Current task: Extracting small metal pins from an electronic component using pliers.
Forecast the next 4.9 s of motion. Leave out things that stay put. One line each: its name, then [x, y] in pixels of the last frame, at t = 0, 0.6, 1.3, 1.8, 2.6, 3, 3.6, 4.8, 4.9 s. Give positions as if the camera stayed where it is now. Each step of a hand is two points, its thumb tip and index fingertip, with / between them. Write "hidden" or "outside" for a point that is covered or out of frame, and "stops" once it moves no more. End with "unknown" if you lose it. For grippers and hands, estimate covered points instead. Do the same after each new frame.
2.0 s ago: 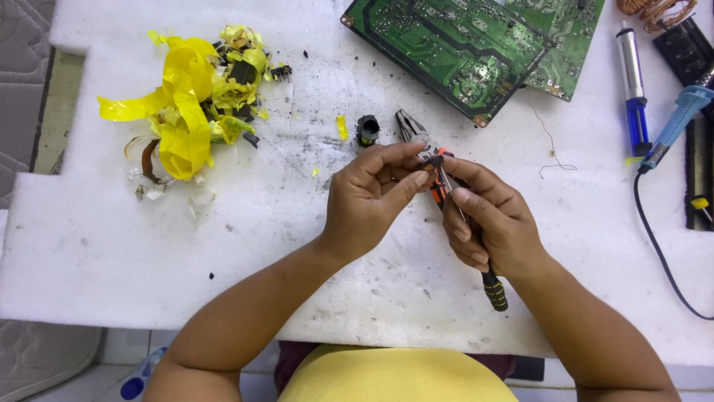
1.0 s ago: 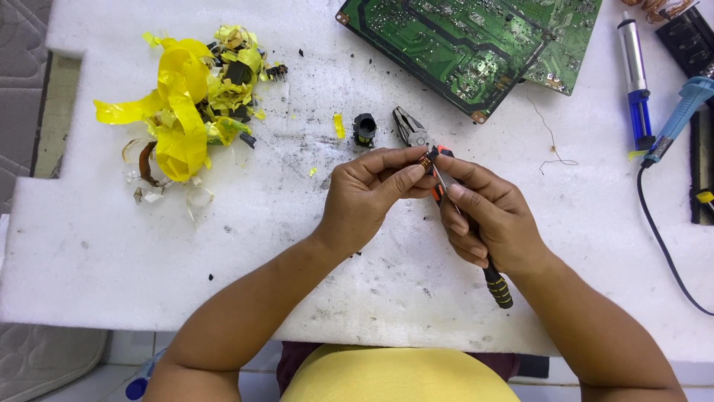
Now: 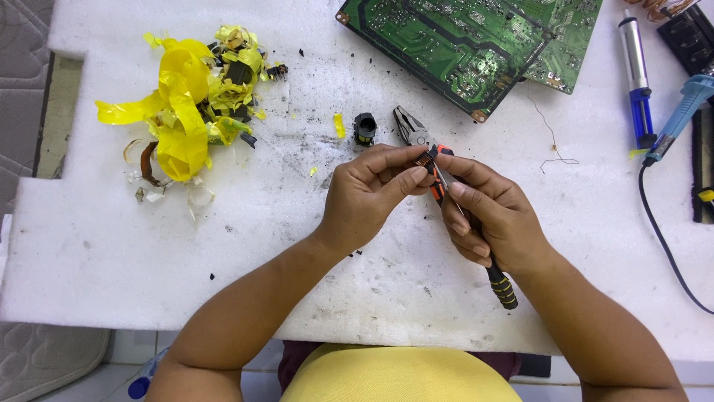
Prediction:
left hand: [421, 171]/[423, 147] [414, 163]/[425, 146] [409, 161]/[427, 162] [408, 161]/[428, 165] [407, 161]/[420, 146] [411, 163]/[427, 153] [411, 163]/[429, 153] [408, 161]/[422, 153] [409, 163]/[422, 155]

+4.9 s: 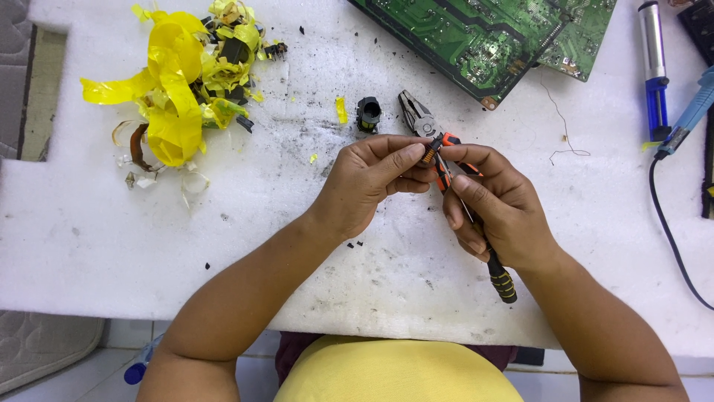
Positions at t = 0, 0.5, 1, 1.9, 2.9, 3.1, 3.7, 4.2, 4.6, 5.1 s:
screwdriver with black and yellow handle: [475, 229] [475, 227] [476, 227] [477, 228] [484, 231] [484, 232] [475, 228] [464, 217] [475, 223] [480, 224]
left hand: [416, 152]/[430, 143] [419, 155]/[430, 142] [417, 154]/[430, 139] [416, 155]/[431, 142] [418, 158]/[433, 142] [419, 159]/[434, 143] [422, 161]/[437, 144] [428, 164]/[437, 149] stops

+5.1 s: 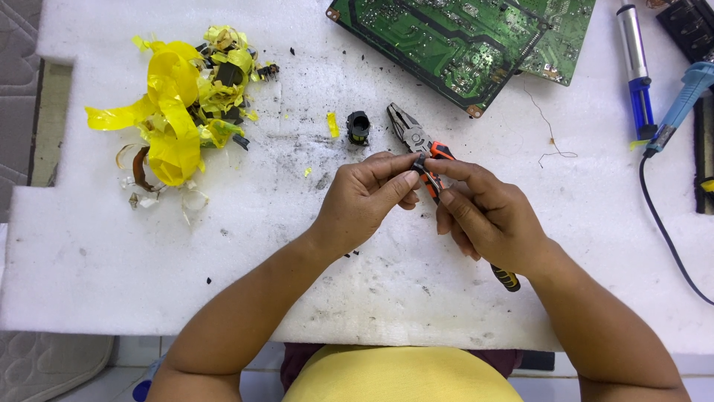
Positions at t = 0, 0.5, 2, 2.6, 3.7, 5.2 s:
screwdriver with black and yellow handle: [469, 229] [462, 225] [482, 216] [472, 223] [460, 214] [459, 220]
left hand: [414, 176]/[422, 155] [415, 180]/[422, 162] [416, 179]/[424, 159] [417, 185]/[426, 158] [414, 176]/[431, 161] [412, 178]/[436, 178]
right hand: [450, 198]/[428, 167] [442, 202]/[431, 168] [459, 184]/[444, 151] [447, 199]/[433, 169] [448, 191]/[433, 168] [451, 202]/[436, 173]

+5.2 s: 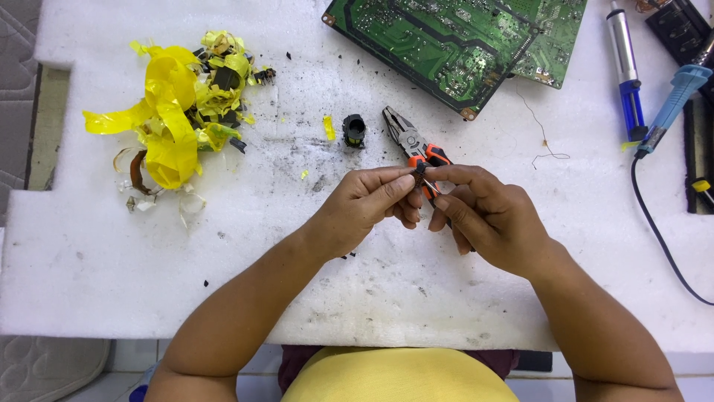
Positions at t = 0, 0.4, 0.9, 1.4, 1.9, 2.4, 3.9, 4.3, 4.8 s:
left hand: [407, 180]/[431, 179] [406, 182]/[426, 177] [404, 178]/[424, 171] [402, 174]/[421, 167] [404, 179]/[421, 176] [406, 174]/[421, 166] [409, 182]/[425, 181] [409, 178]/[429, 177] [409, 175]/[426, 160]
right hand: [446, 203]/[431, 175] [446, 205]/[430, 177] [438, 198]/[425, 173] [433, 195]/[420, 169] [438, 199]/[424, 172] [432, 194]/[420, 166] [444, 201]/[428, 176] [436, 192]/[425, 165] [441, 196]/[427, 170]

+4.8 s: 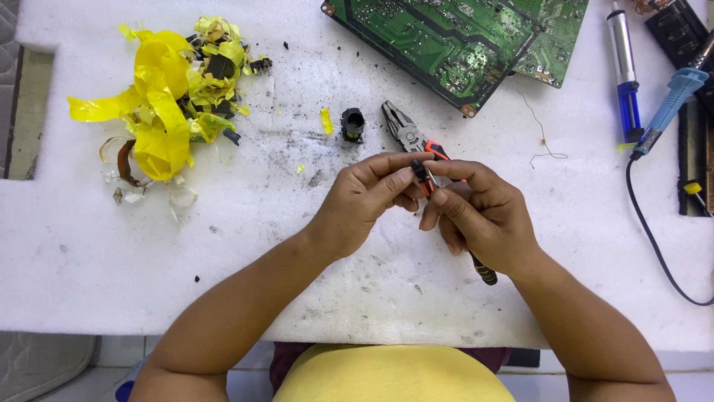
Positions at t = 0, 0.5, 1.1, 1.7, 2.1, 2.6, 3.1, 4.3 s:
left hand: [409, 171]/[426, 156] [403, 166]/[414, 154] [408, 169]/[413, 155] [404, 171]/[418, 156] [402, 169]/[419, 154] [411, 172]/[417, 155] [408, 168]/[417, 153] [408, 169]/[413, 148]

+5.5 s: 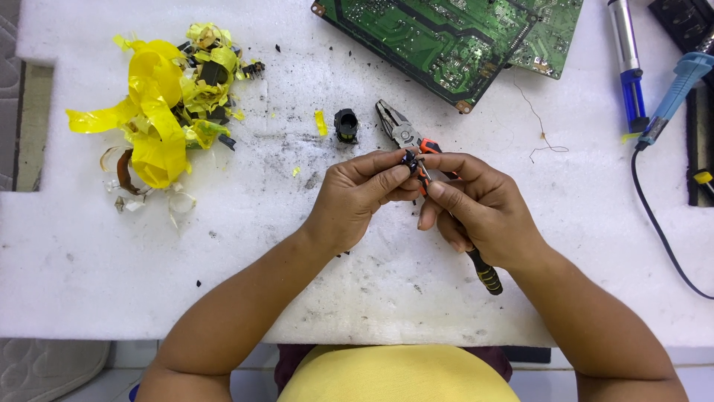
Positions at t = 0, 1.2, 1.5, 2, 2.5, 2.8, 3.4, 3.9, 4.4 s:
screwdriver with black and yellow handle: [459, 228] [452, 211] [451, 206] [455, 206] [453, 209] [459, 224] [462, 232] [453, 210] [454, 227]
small black component with copper coil: [409, 161] [416, 174] [415, 169] [415, 173] [415, 170] [411, 167] stops
left hand: [402, 172]/[410, 154] [408, 184]/[415, 167] [402, 180]/[412, 164] [405, 182]/[415, 166] [407, 180]/[413, 159] [406, 178]/[409, 156] [404, 174]/[414, 152] [409, 185]/[412, 154] [403, 178]/[409, 155]
right hand: [435, 187]/[418, 161] [442, 198]/[425, 173] [442, 201]/[425, 170] [447, 203]/[428, 172] [443, 201]/[426, 169] [433, 193]/[417, 165] [436, 199]/[417, 165] [434, 203]/[419, 170] [433, 193]/[416, 166]

